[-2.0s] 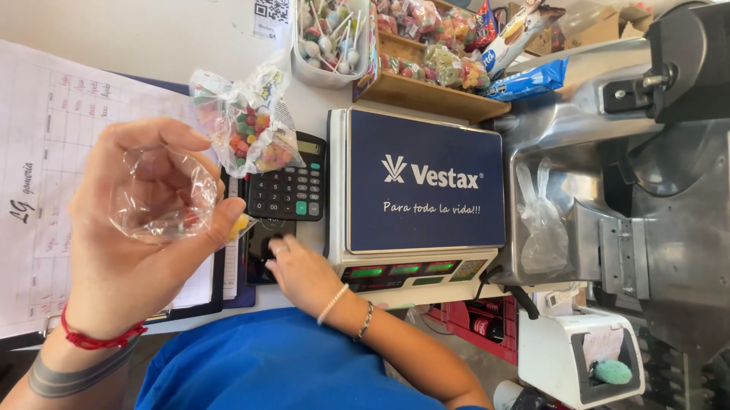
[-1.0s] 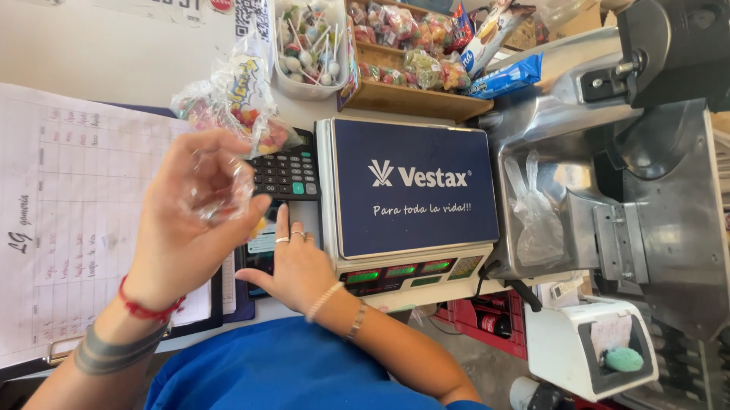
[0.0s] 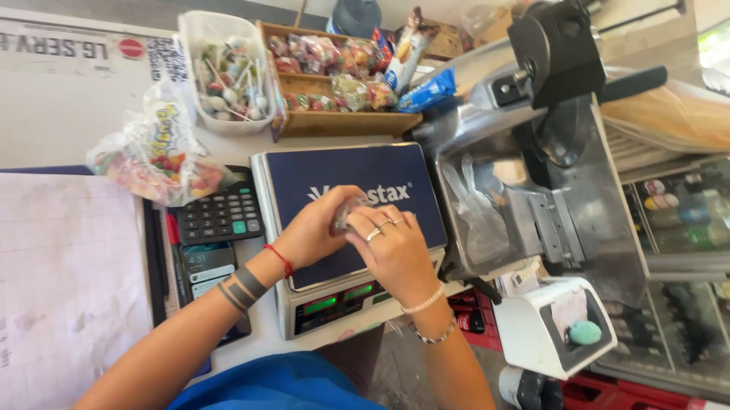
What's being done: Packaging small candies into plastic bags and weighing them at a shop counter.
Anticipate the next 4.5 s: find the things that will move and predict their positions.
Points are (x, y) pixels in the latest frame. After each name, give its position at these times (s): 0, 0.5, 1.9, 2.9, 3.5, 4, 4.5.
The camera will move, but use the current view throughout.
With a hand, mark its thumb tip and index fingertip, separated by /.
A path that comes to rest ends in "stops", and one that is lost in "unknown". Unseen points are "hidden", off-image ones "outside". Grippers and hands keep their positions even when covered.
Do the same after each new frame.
small clear plastic candy bag: (348, 216) (315, 171) (315, 171) (366, 173) (325, 166) (320, 164) (342, 164)
large printed bag of gummy candies: (157, 159) (157, 159) (144, 150) (164, 148) stops
handful of gummy candies: hidden hidden hidden (380, 160) (339, 128) hidden hidden
left hand: (355, 239)/(363, 191) (169, 190)/(161, 162) (153, 204)/(110, 159) (342, 159)/(341, 163) (316, 137)/(322, 132) (308, 129)/(315, 129) (337, 141)/(343, 140)
right hand: (350, 233)/(350, 219) (206, 172)/(186, 160) (166, 142)/(161, 153) (366, 170)/(361, 171) (325, 135)/(326, 137) (330, 139)/(325, 131) (352, 164)/(349, 160)

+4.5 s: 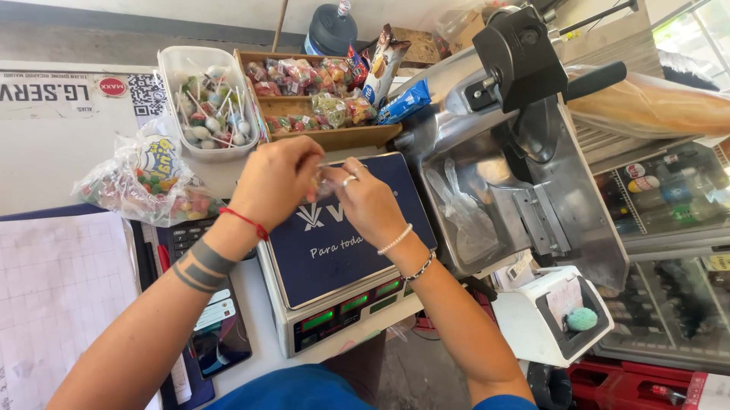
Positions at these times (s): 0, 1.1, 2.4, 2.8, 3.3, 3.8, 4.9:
small clear plastic candy bag: (322, 182) (333, 210) (329, 195) (333, 200) (330, 205) (333, 191) (326, 201)
handful of gummy candies: hidden hidden hidden (397, 214) (360, 174) (382, 164) (359, 195)
left hand: (316, 159)/(321, 157) (346, 208)/(350, 199) (300, 217)/(314, 171) (312, 186)/(331, 181) (316, 176)/(318, 179) (326, 165)/(329, 147) (316, 180)/(315, 177)
right hand: (332, 180)/(329, 176) (342, 210)/(347, 212) (397, 210)/(376, 208) (401, 221)/(394, 194) (364, 181)/(354, 152) (379, 174)/(377, 151) (373, 175)/(346, 171)

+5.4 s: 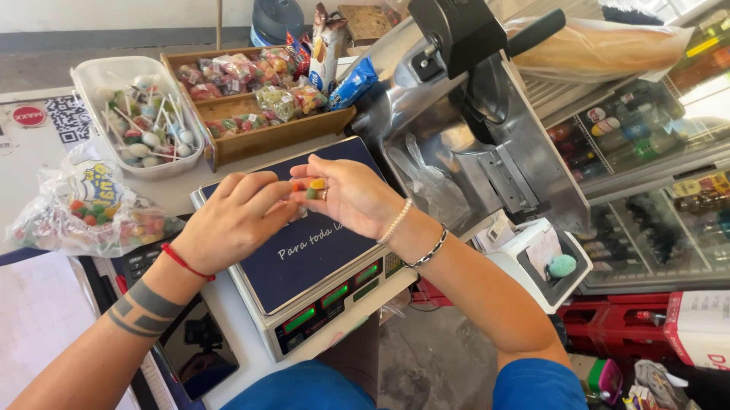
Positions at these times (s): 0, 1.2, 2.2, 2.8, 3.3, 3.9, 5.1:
small clear plastic candy bag: (293, 210) (288, 221) (288, 221) (288, 221) (304, 215) (285, 203) (279, 202)
left hand: (290, 201)/(287, 204) (85, 263)/(18, 210) (86, 262)/(24, 208) (278, 269)/(260, 282) (300, 199)/(289, 223) (281, 171)/(278, 190) (271, 171)/(265, 189)
right hand: (314, 157)/(293, 174) (102, 206)/(103, 213) (93, 184)/(86, 184) (305, 264)/(303, 262) (316, 217)/(315, 210) (291, 178)/(293, 170) (277, 211)/(283, 187)

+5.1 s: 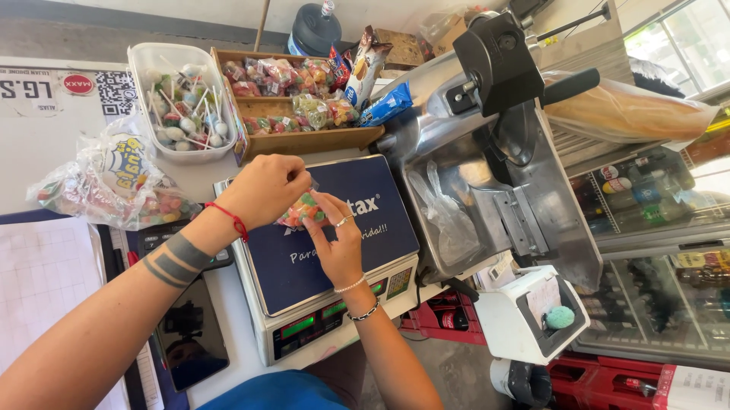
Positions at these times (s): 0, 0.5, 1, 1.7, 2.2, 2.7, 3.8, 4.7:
small clear plastic candy bag: (303, 208) (302, 212) (308, 198) (318, 205) (322, 197) (315, 201) stops
green gummy candy: hidden hidden hidden (346, 237) (346, 237) hidden (364, 192) hidden
green gummy candy: hidden hidden hidden hidden hidden (287, 194) (329, 175) hidden
left hand: (305, 178)/(295, 194) (312, 182)/(304, 199) (308, 171)/(297, 190) (316, 177)/(306, 195) (319, 178)/(301, 197) (282, 186)/(293, 173) (323, 178)/(338, 169) (304, 185)/(314, 167)
right hand: (304, 217)/(313, 195) (306, 199)/(307, 183) (329, 194)/(323, 192) (336, 191)/(334, 167) (366, 189)/(368, 182) (343, 246)/(341, 239) (369, 195)/(366, 185) (360, 193)/(362, 184)

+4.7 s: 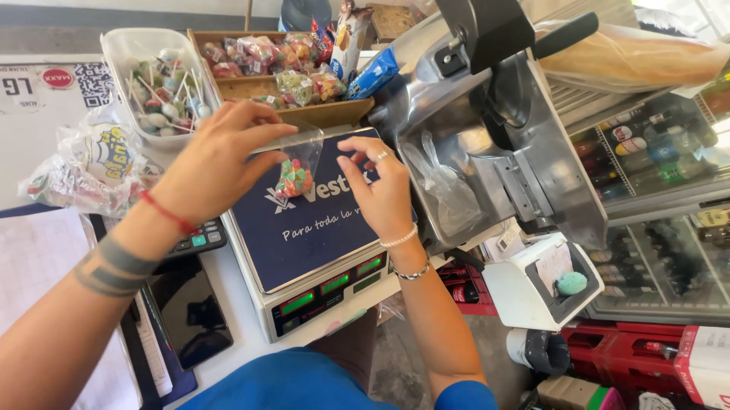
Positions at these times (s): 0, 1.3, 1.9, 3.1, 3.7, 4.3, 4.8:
small clear plastic candy bag: (297, 169) (311, 179) (292, 180) (269, 168) (272, 170) (274, 172) (315, 174)
large printed bag of gummy candies: (94, 169) (94, 169) (94, 169) (102, 182) (100, 169) stops
left hand: (281, 155)/(290, 135) (296, 182)/(287, 181) (287, 162)/(291, 158) (54, 193)/(88, 157) (123, 126)/(134, 115) (254, 123)/(247, 116) (294, 176)/(291, 179)
right hand: (340, 158)/(340, 149) (321, 178)/(322, 172) (195, 231)/(194, 226) (111, 185)/(114, 186) (150, 119)/(142, 112) (326, 127)/(329, 109) (343, 159)/(346, 139)

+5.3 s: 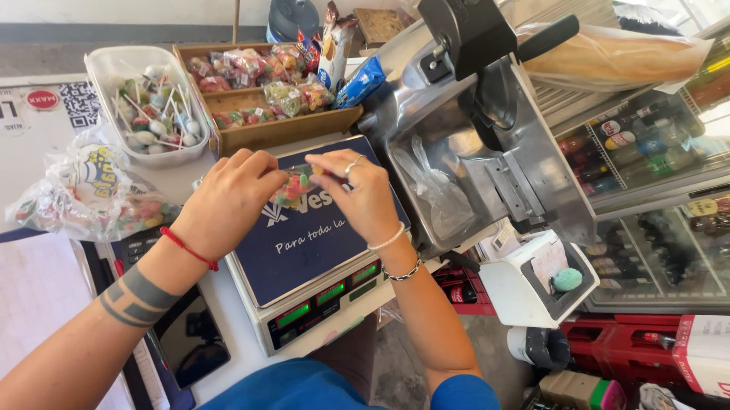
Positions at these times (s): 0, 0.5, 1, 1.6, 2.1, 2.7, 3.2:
small clear plastic candy bag: (293, 186) (268, 207) (278, 179) (270, 163) (269, 163) (287, 172) (138, 122)
left hand: (269, 181)/(271, 190) (273, 168)/(273, 174) (266, 168)/(262, 175) (253, 140)/(259, 122) (262, 126)/(266, 106) (285, 164)/(280, 162) (129, 68)/(109, 78)
right hand: (309, 175)/(306, 158) (346, 189)/(345, 177) (354, 213)/(353, 200) (373, 242)/(371, 231) (374, 251)/(372, 240) (360, 252)/(359, 244) (366, 257)/(362, 248)

